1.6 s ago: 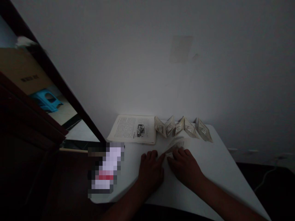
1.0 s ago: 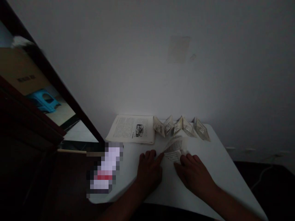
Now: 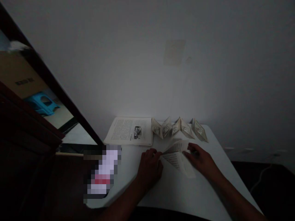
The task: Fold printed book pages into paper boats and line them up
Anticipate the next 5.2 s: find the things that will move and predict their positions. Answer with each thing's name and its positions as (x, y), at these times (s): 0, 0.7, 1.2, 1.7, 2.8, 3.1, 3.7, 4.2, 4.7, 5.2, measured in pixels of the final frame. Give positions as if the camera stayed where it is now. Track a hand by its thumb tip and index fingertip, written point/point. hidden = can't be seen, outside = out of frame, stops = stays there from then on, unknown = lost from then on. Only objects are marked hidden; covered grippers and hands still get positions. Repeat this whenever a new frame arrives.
folded printed book page: (178, 157) (180, 161) (181, 163) (175, 157) (173, 167) (173, 167) (176, 168) stops
left hand: (159, 162)/(163, 155) (167, 158)/(167, 158) (168, 163)/(167, 165) (167, 150)/(166, 155) (170, 157)/(170, 152) (170, 157)/(170, 151) (173, 162)/(171, 150) stops
right hand: (187, 153)/(188, 146) (187, 152)/(188, 151) (189, 151)/(191, 144) (186, 154)/(188, 141) (180, 160)/(176, 156) (180, 160)/(174, 154) (173, 152)/(172, 154) (176, 154)/(176, 155) (186, 162)/(188, 163) (190, 164)/(193, 165)

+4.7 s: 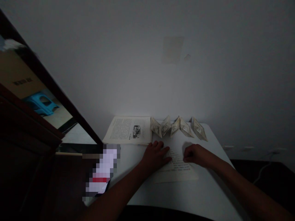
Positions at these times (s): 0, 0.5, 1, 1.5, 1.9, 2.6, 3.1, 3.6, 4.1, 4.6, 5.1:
folded printed book page: (174, 166) (174, 166) (174, 167) (174, 167) (174, 167) (174, 167) (169, 167) (169, 167) (169, 167) (168, 167) (173, 168)
left hand: (171, 160)/(169, 149) (171, 160)/(169, 149) (171, 160)/(169, 149) (171, 160)/(169, 149) (171, 160)/(169, 149) (171, 160)/(169, 149) (166, 155)/(167, 152) (165, 155)/(168, 150) (158, 165)/(161, 163) (149, 178)/(151, 177) (170, 185)/(171, 169)
right hand: (184, 160)/(187, 162) (188, 163)/(191, 164) (170, 151)/(175, 151) (171, 150)/(177, 152) (178, 154)/(183, 155) (187, 160)/(193, 163) (172, 164)/(168, 151) (174, 168)/(167, 149) stops

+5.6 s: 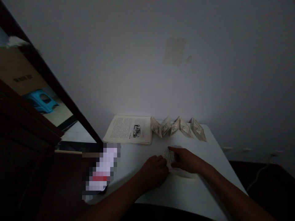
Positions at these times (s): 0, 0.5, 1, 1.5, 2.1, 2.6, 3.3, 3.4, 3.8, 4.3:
left hand: (167, 174)/(164, 174) (167, 170)/(166, 170) (167, 168)/(165, 167) (165, 168)/(161, 165) (150, 168)/(146, 162) (171, 168)/(169, 168) (169, 170)/(168, 168) (169, 169)/(168, 169) (168, 169)/(168, 169) (153, 154)/(154, 153)
right hand: (174, 165)/(168, 147) (182, 172)/(178, 173) (173, 168)/(179, 170) (173, 168)/(179, 170) (173, 168)/(178, 170) (172, 168)/(179, 169) (187, 170)/(192, 169) (190, 170)/(195, 171) (194, 170)/(195, 168) (187, 164)/(191, 166)

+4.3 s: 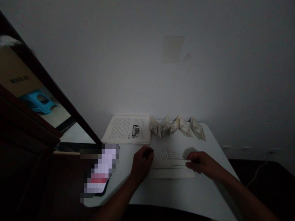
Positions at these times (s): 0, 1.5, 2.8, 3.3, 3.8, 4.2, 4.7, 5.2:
folded printed book page: (171, 163) (165, 153) (167, 163) (169, 160) (170, 159) (171, 157) (165, 156) (165, 157)
left hand: (152, 154)/(153, 154) (161, 156)/(160, 153) (157, 164)/(158, 157) (162, 182)/(165, 175) (161, 175)/(162, 175) (161, 174)/(161, 174) (153, 171)/(160, 165) (152, 170)/(160, 163)
right hand: (186, 164)/(191, 166) (177, 157)/(176, 156) (177, 163)/(176, 159) (180, 158)/(179, 154) (179, 159)/(180, 156) (179, 162)/(180, 152) (170, 168)/(168, 162) (168, 171)/(168, 161)

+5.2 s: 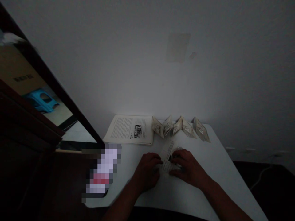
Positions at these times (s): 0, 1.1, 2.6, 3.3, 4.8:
left hand: (155, 171)/(163, 164) (147, 164)/(156, 158) (153, 167)/(160, 161) (163, 171)/(162, 171) (155, 166)/(155, 164)
right hand: (172, 172)/(171, 163) (172, 169)/(170, 160) (175, 170)/(170, 163) (173, 169)/(169, 167) (165, 167)/(168, 166)

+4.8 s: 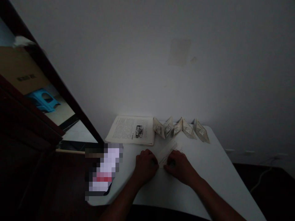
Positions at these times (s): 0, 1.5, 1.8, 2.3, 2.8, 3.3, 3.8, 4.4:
folded printed book page: (166, 155) (178, 166) (176, 169) (173, 169) (172, 173) (171, 177) (173, 175) (173, 169)
left hand: (156, 165)/(157, 164) (175, 154)/(172, 154) (177, 155)/(173, 149) (175, 152)/(170, 148) (177, 155)/(171, 147) (177, 157)/(172, 148) (177, 154)/(175, 151) (178, 153)/(178, 154)
right hand: (167, 167)/(169, 165) (184, 148)/(181, 143) (180, 150)/(179, 143) (176, 145)/(177, 139) (178, 152)/(177, 145) (176, 153)/(177, 148) (177, 151)/(190, 153) (180, 148)/(193, 153)

